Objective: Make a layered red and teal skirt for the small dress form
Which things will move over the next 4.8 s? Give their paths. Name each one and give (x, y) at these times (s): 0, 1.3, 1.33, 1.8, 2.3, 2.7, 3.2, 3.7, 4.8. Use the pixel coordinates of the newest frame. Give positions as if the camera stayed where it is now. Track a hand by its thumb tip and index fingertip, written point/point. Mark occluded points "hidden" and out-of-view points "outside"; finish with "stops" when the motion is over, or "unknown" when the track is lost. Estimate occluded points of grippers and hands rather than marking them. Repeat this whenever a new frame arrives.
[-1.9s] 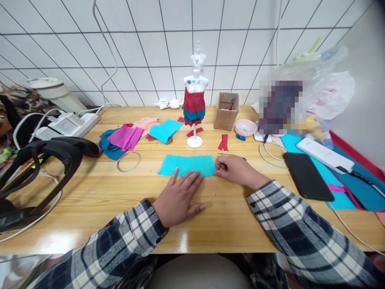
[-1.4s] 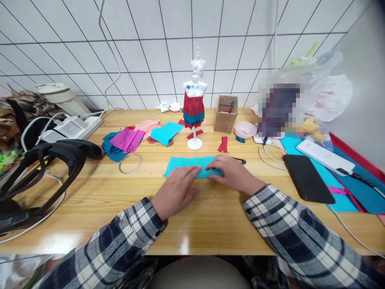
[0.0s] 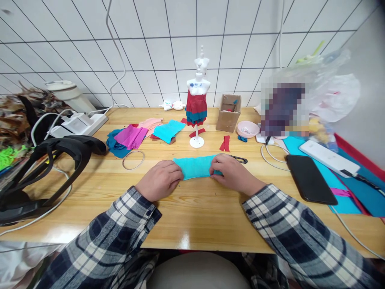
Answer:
thin roll of white tape: (133, 160) (133, 160) (133, 160) (133, 160) (152, 151) (173, 141) (194, 164) (192, 160) (184, 158)
left hand: (181, 178)/(182, 181) (183, 177)/(182, 174) (183, 177)/(182, 174) (171, 166)/(170, 162) unknown
right hand: (213, 175)/(212, 176) (214, 180)/(210, 174) (214, 181)/(210, 174) (217, 173)/(212, 166) (216, 179)/(215, 167) (211, 156)/(213, 148) (206, 160)/(199, 156) (204, 162)/(203, 156) (199, 162)/(198, 160)

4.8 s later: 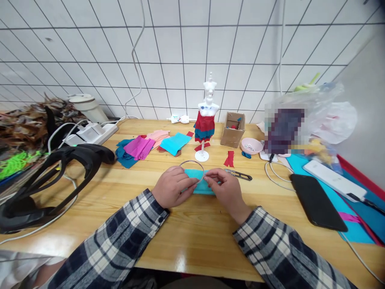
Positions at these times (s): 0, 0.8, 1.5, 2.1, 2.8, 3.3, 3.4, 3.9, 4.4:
thin roll of white tape: (191, 173) (183, 171) (161, 166) stops
short white tape strip: hidden (195, 183) (194, 184) (197, 189) (194, 190) (188, 195) stops
left hand: (194, 185)/(198, 182) (176, 167)/(177, 175) (185, 177)/(190, 173) (196, 187)/(196, 188) (187, 199)/(191, 186) (186, 200)/(191, 185) (185, 200)/(190, 185) (185, 193)/(187, 185) (187, 195)/(187, 186)
right hand: (205, 178)/(205, 175) (210, 186)/(205, 190) (203, 186)/(206, 188) (200, 189)/(200, 190) (197, 189)/(197, 192) (192, 190)/(191, 195) stops

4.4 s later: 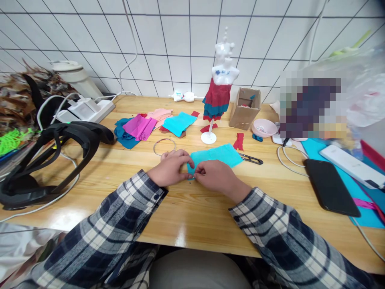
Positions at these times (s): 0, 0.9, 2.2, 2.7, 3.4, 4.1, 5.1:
turquoise crepe paper strip: (214, 159) (214, 159) (214, 160) (215, 159) (212, 162) (205, 163) (213, 158)
thin roll of white tape: (164, 147) (164, 147) (164, 147) (164, 147) (164, 144) (182, 144) (197, 158)
short white tape strip: (193, 177) (196, 177) (197, 176) (198, 176) (192, 165) (186, 176) hidden
left hand: (192, 177)/(193, 168) (191, 177)/(193, 167) (191, 177)/(193, 168) (190, 177)/(192, 168) (165, 155)/(163, 151) (183, 149)/(182, 143) (196, 172)/(201, 169)
right hand: (197, 174)/(197, 177) (203, 172)/(202, 171) (204, 171)/(208, 167) (209, 171)/(214, 165) (213, 171)/(212, 167) (212, 173)/(204, 167) (202, 168)/(205, 166)

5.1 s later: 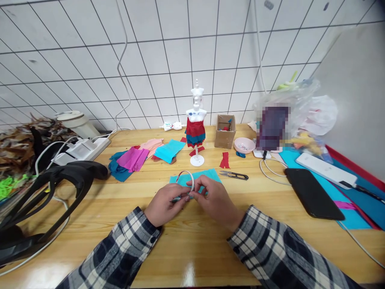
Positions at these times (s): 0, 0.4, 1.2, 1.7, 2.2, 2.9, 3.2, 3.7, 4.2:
thin roll of white tape: (185, 184) (184, 185) (185, 183) (177, 179) (143, 162) (146, 171) stops
short white tape strip: hidden hidden hidden (189, 187) (196, 180) (188, 193) (191, 192) (194, 190) (193, 196)
left hand: (187, 197)/(192, 194) (187, 196)/(192, 192) (184, 190)/(183, 194) (176, 184)/(176, 187) (145, 167)/(150, 170) (182, 190)/(182, 193) (184, 190)/(184, 191) (187, 193)/(190, 191) (189, 198)/(191, 196)
right hand: (192, 193)/(194, 190) (191, 191)/(192, 180) (195, 187)/(197, 187) (193, 188)/(197, 192) (196, 185)/(199, 189) (192, 193)/(196, 191) (193, 190)/(191, 181) (201, 186)/(199, 189) (197, 192)/(197, 194)

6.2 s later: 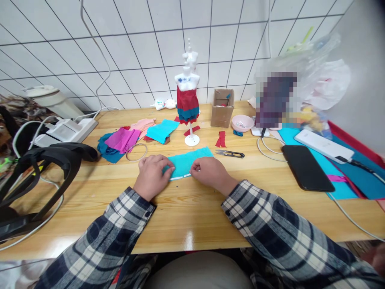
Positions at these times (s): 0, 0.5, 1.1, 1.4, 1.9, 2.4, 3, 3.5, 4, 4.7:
thin roll of white tape: (137, 152) (137, 152) (137, 152) (137, 152) (137, 152) (137, 152) (144, 159) (159, 151) (174, 161) (177, 160)
short white tape strip: (176, 178) hidden hidden hidden hidden hidden (168, 178) (167, 178) hidden hidden
left hand: (173, 167)/(173, 168) (186, 174)/(184, 173) (184, 174)/(185, 172) (184, 174)/(185, 172) (184, 174)/(190, 169) (185, 174)/(191, 168) (152, 154)/(158, 150) (155, 158)/(156, 159) (181, 174)/(185, 172) (180, 173)/(185, 171)
right hand: (193, 170)/(194, 173) (193, 171)/(194, 173) (198, 170)/(200, 173) (199, 170)/(201, 173) (200, 171)/(200, 173) (204, 172)/(209, 170) (205, 174)/(198, 177) (197, 169)/(192, 167) (187, 172)/(186, 162) (191, 168)/(191, 159)

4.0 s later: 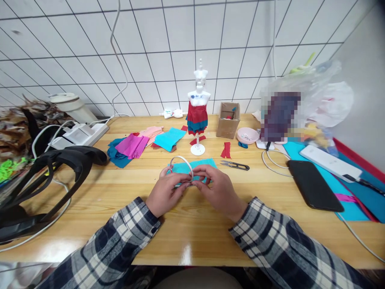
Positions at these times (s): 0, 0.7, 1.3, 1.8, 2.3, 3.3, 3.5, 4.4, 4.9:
thin roll of white tape: (181, 169) (183, 168) (179, 175) (178, 174) (142, 153) (145, 161) stops
short white tape strip: hidden hidden (194, 175) (192, 177) (219, 165) (194, 175) (194, 181) (210, 181) (208, 181)
left hand: (187, 183)/(191, 181) (187, 182)/(192, 180) (183, 181)/(183, 184) (181, 179)/(182, 182) (146, 156)/(150, 158) (188, 180)/(188, 181) (190, 182)/(190, 182) (206, 184)/(208, 179) (203, 181)/(205, 182)
right hand: (194, 182)/(193, 172) (198, 178)/(198, 169) (204, 171)/(205, 173) (202, 175)/(202, 178) (216, 164)/(216, 168) (202, 175)/(200, 166) (197, 181)/(194, 174) (215, 177)/(216, 181) (213, 177)/(214, 183)

